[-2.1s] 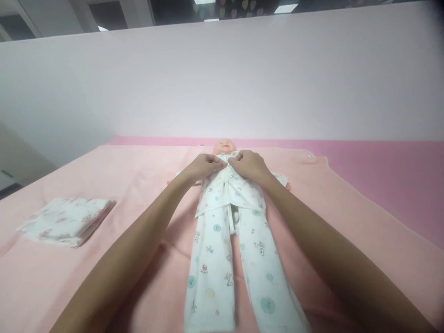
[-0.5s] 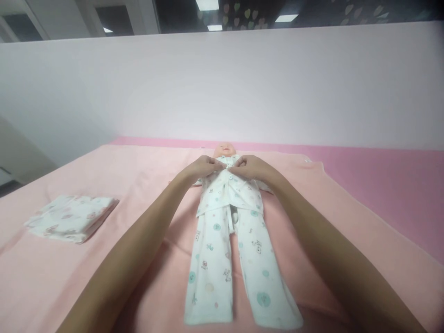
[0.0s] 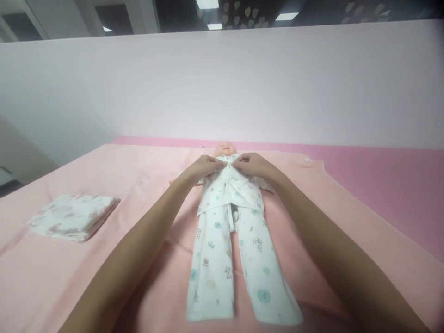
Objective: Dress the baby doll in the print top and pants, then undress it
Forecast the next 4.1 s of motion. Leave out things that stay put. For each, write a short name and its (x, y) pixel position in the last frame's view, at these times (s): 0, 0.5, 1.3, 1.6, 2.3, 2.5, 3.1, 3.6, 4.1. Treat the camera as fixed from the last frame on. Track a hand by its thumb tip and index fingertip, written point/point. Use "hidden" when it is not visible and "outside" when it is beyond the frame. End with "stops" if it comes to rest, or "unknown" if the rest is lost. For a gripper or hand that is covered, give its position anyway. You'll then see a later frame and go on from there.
left hand: (228, 166)/(221, 171) (229, 169)/(220, 173) (231, 165)/(226, 171) (231, 165)/(226, 170) (233, 163)/(226, 171) (237, 164)/(228, 170) (232, 164)/(229, 171) (230, 163)/(226, 168) (225, 156)/(222, 154)
right hand: (232, 168)/(235, 168) (226, 165)/(238, 168) (232, 163)/(235, 169) (235, 165)/(232, 165) (233, 166)/(233, 163) (232, 166)/(233, 163) (233, 167)/(234, 164) (232, 166)/(233, 163) (236, 160)/(235, 156)

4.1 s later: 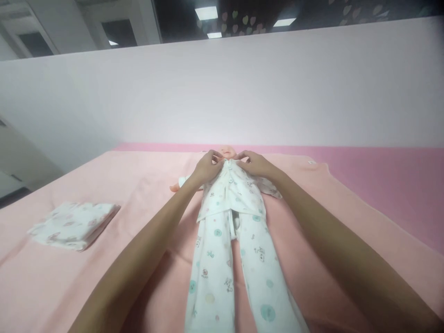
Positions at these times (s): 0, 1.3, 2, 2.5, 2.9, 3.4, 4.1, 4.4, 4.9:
left hand: (225, 162)/(222, 160) (228, 161)/(231, 161) stops
right hand: (237, 165)/(236, 161) (228, 164)/(234, 161) stops

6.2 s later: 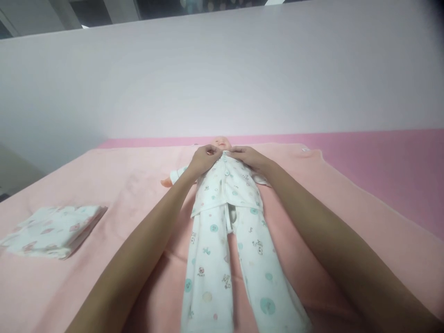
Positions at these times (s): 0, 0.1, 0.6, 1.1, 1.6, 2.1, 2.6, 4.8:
left hand: (223, 153)/(222, 155) (224, 153)/(223, 155) (224, 153)/(223, 157) (223, 154)/(223, 157) (225, 155)/(222, 159) (225, 155)/(223, 157) (224, 153)/(222, 156) (181, 189)/(172, 174)
right hand: (225, 155)/(225, 155) (225, 154)/(224, 155) (225, 153)/(226, 148) (225, 153)/(225, 151) (225, 153)/(226, 151) (225, 154)/(226, 151) (225, 156)/(226, 152) (268, 188)/(272, 173)

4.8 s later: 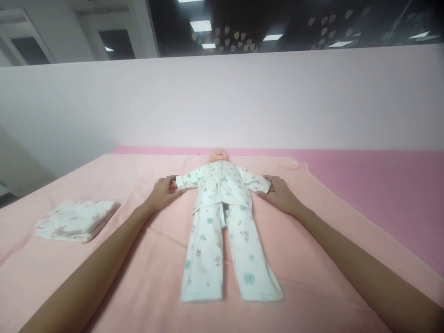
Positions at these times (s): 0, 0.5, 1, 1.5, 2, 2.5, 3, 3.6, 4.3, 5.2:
left hand: (184, 190)/(178, 178) (185, 189)/(177, 190) (184, 184)/(178, 184) (180, 183)/(175, 186) (189, 214)/(188, 206) (195, 211)/(188, 219) (193, 220)/(182, 233) (195, 302)/(178, 298) outside (229, 304)/(232, 312)
right hand: (258, 192)/(263, 180) (262, 194)/(273, 195) (262, 187)/(268, 188) (265, 186)/(271, 186) (262, 206)/(264, 199) (247, 209)/(255, 219) (256, 218)/(257, 219) (216, 303)/(228, 298) (269, 321)/(273, 320) (274, 303)/(283, 303)

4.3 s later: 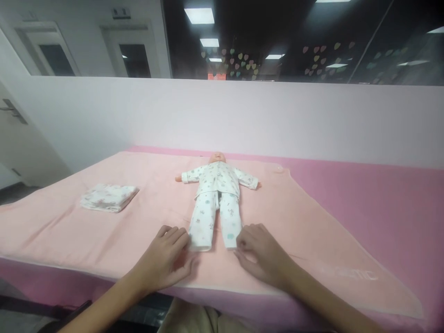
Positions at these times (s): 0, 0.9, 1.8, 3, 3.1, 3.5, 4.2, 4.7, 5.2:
left hand: (190, 254)/(186, 255) (216, 245)/(218, 247) (216, 224)/(218, 229) (207, 185)/(206, 177) (206, 185)/(205, 177) (214, 196)/(212, 180) (213, 188)/(213, 187) (217, 192)/(217, 193) (202, 180)/(205, 183)
right hand: (239, 250)/(242, 250) (244, 245)/(250, 246) (227, 227)/(221, 229) (231, 187)/(228, 178) (231, 188)/(228, 178) (224, 195)/(223, 181) (227, 186)/(226, 186) (226, 188)/(223, 185) (232, 184)/(227, 183)

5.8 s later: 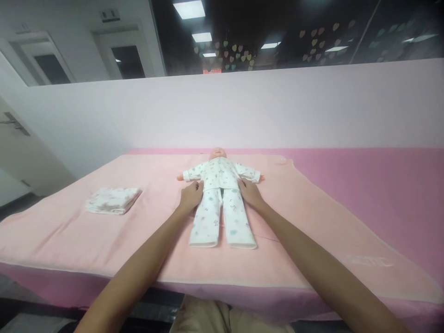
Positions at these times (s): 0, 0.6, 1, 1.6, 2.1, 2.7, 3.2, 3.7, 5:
right hand: (239, 179)/(236, 185) (240, 182)/(240, 189) (240, 187)/(244, 196) unknown

